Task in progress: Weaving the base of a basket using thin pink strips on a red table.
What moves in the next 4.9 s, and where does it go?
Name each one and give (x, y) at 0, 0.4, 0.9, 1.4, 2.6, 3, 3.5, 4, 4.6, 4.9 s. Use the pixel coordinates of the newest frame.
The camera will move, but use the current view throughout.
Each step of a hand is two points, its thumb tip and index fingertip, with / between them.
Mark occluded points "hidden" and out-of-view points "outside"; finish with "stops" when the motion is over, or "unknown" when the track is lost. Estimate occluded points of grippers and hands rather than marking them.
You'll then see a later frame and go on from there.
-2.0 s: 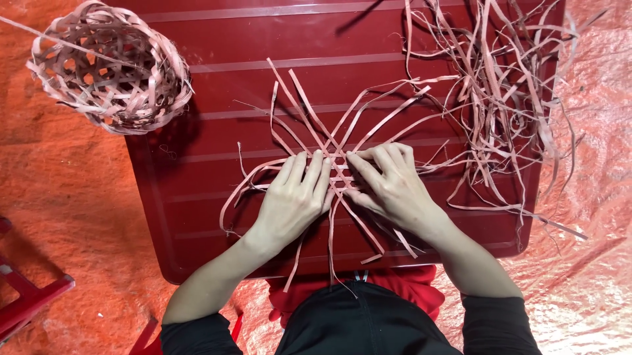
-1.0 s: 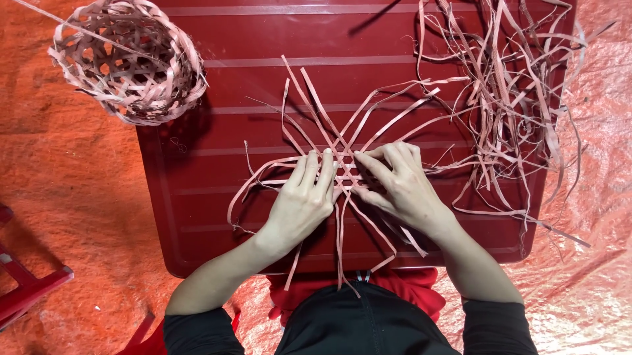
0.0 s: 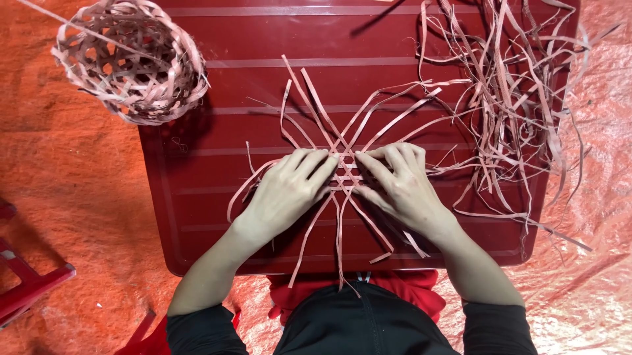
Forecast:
left hand: (325, 186)/(332, 159) (325, 190)/(333, 153) (324, 192)/(331, 158) (323, 184)/(327, 151) (304, 171)/(316, 157) (321, 183)/(322, 173) (326, 205)/(326, 171) (339, 204)/(337, 201) (340, 206)/(337, 201) (336, 202)/(342, 192)
right hand: (357, 188)/(357, 157) (358, 187)/(358, 156) (359, 187)/(358, 156) (358, 188)/(358, 156) (361, 197)/(358, 149) (370, 205)/(355, 196) (361, 207)/(352, 204) (364, 210)/(356, 207) (366, 209)/(356, 210) (375, 205)/(359, 193)

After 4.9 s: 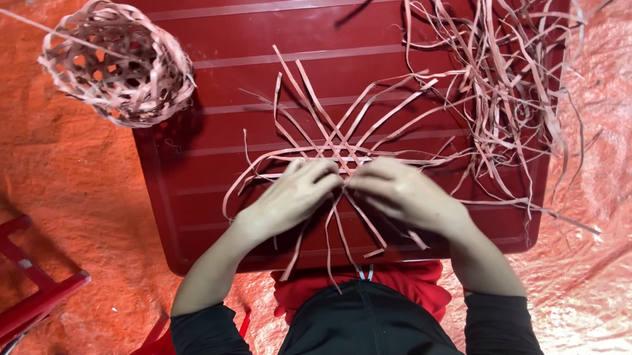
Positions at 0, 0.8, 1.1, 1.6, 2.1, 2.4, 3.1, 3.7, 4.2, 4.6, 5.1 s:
left hand: (330, 196)/(335, 186) (320, 191)/(322, 151) (323, 198)/(323, 149) (332, 193)/(324, 155) (334, 186)/(323, 158) (334, 184)/(323, 156) (333, 189)/(330, 154) (333, 191)/(328, 155) (335, 193)/(327, 151) (332, 188)/(327, 145) (329, 185)/(328, 150)
right hand: (368, 197)/(351, 186) (365, 169)/(362, 154) (356, 189)/(355, 153) (352, 181)/(353, 155) (354, 181)/(353, 156) (353, 181)/(354, 156) (352, 181)/(352, 157) (353, 184)/(352, 159) (355, 185)/(351, 157) (459, 128)/(451, 128) (510, 77)/(510, 75)

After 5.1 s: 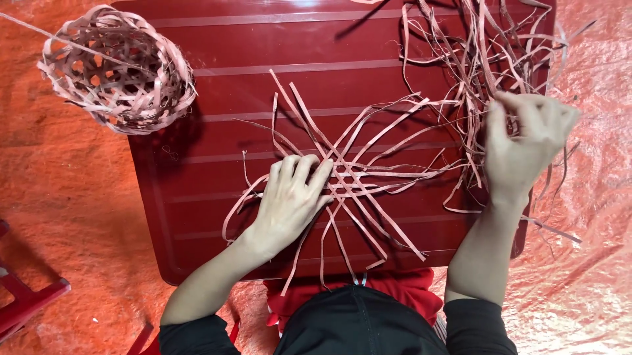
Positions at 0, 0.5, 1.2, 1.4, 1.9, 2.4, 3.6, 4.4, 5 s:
single thin pink strip: hidden hidden hidden hidden hidden hidden (525, 79) (603, 122) (428, 169)
left hand: (327, 195)/(326, 160) (327, 196)/(326, 163) (326, 196)/(326, 163) (326, 196)/(324, 164) (328, 198)/(326, 166) (329, 198)/(325, 165) (329, 198)/(327, 163) (328, 198)/(328, 162) (345, 211)/(331, 160)
right hand: (500, 95)/(501, 93) (481, 111)/(487, 102) (501, 110)/(494, 103) (507, 110)/(508, 101) (471, 52)/(471, 52) (438, 53)/(439, 50) (548, 104)/(550, 106) outside (451, 192)/(430, 166)

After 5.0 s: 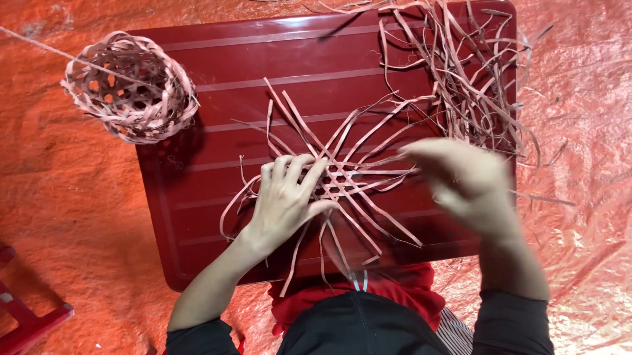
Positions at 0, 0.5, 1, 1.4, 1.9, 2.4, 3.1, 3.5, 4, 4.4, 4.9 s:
flat woven pink basket base: (334, 179) (334, 179) (334, 179) (334, 179) (334, 179) (334, 179) (334, 179) (334, 179) (334, 179) (324, 183) (319, 187)
single thin pink strip: (407, 155) (357, 148) (382, 133) (372, 121) (372, 90) (366, 93) (387, 103) (366, 160) (362, 157) (363, 146) (364, 132)
left hand: (338, 206)/(321, 158) (295, 165)/(305, 155) (276, 150)/(285, 131) (267, 150)/(283, 135) (289, 171)/(307, 145) (302, 169)/(317, 159) (301, 175)/(302, 145) (323, 194)/(338, 172) (307, 173)/(299, 139) (302, 164)/(283, 125) (303, 166)/(301, 133)
right hand: (430, 176)/(407, 151) (382, 155)/(369, 142) (410, 138)/(405, 131) (423, 154)/(416, 151) (410, 131)/(397, 130) (404, 129)/(392, 129) (451, 112)/(448, 104) (365, 175)/(347, 164) (370, 158)/(364, 151) (370, 148)/(374, 146) (373, 142)/(375, 140)

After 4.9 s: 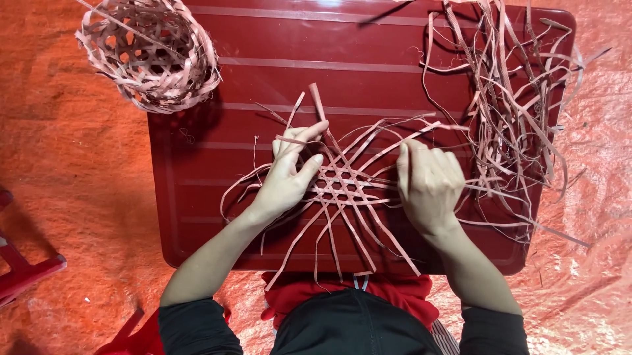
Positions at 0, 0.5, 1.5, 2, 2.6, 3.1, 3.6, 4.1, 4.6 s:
flat woven pink basket base: (338, 184) (335, 186) (334, 188) (334, 188) (330, 186) (322, 187) (325, 188) (328, 188) (331, 189)
single thin pink strip: (395, 134) (381, 134) (378, 157) (365, 162) (349, 154) hidden hidden hidden hidden
left hand: (323, 159)/(327, 124) (321, 157)/(336, 140) (312, 167)/(345, 140) (306, 167)/(335, 128) (306, 177)/(307, 155) (298, 171)/(304, 154) (302, 178)/(310, 157) (301, 172)/(313, 159) (307, 174)/(321, 164)
right hand: (404, 146)/(405, 144) (394, 150)/(394, 148) (383, 157)/(384, 155) (371, 167)/(369, 163) (356, 162)/(358, 150) (326, 169)/(325, 162) (322, 171)/(321, 168) (332, 163)/(331, 166) (329, 160)/(329, 161)

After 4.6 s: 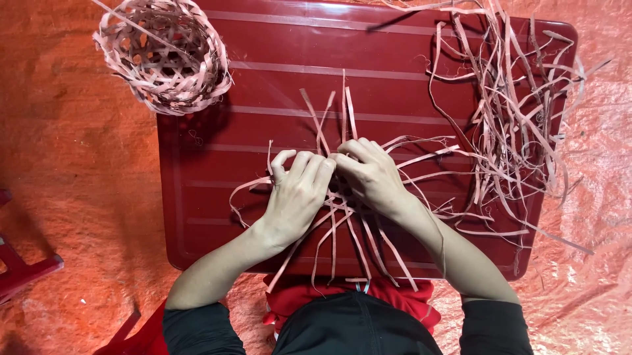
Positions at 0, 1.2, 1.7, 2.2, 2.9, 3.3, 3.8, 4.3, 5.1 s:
flat woven pink basket base: (339, 191) (342, 195) (352, 191) (350, 192) (353, 195) (352, 194) (345, 195) stops
left hand: (315, 177)/(330, 167) (333, 184)/(334, 165) (333, 187)/(331, 171) (327, 187)/(341, 166) (334, 182)/(348, 171) (334, 183)/(341, 169) (334, 186)/(337, 155) (325, 189)/(315, 186) (320, 178)/(321, 168)
right hand: (337, 163)/(336, 164) (344, 169)/(339, 170) (387, 162)/(380, 151) (375, 173)/(368, 164) (380, 180)/(383, 175) (382, 175)/(377, 171) (343, 176)/(337, 167) (335, 179)/(333, 168) (338, 173)/(339, 167)

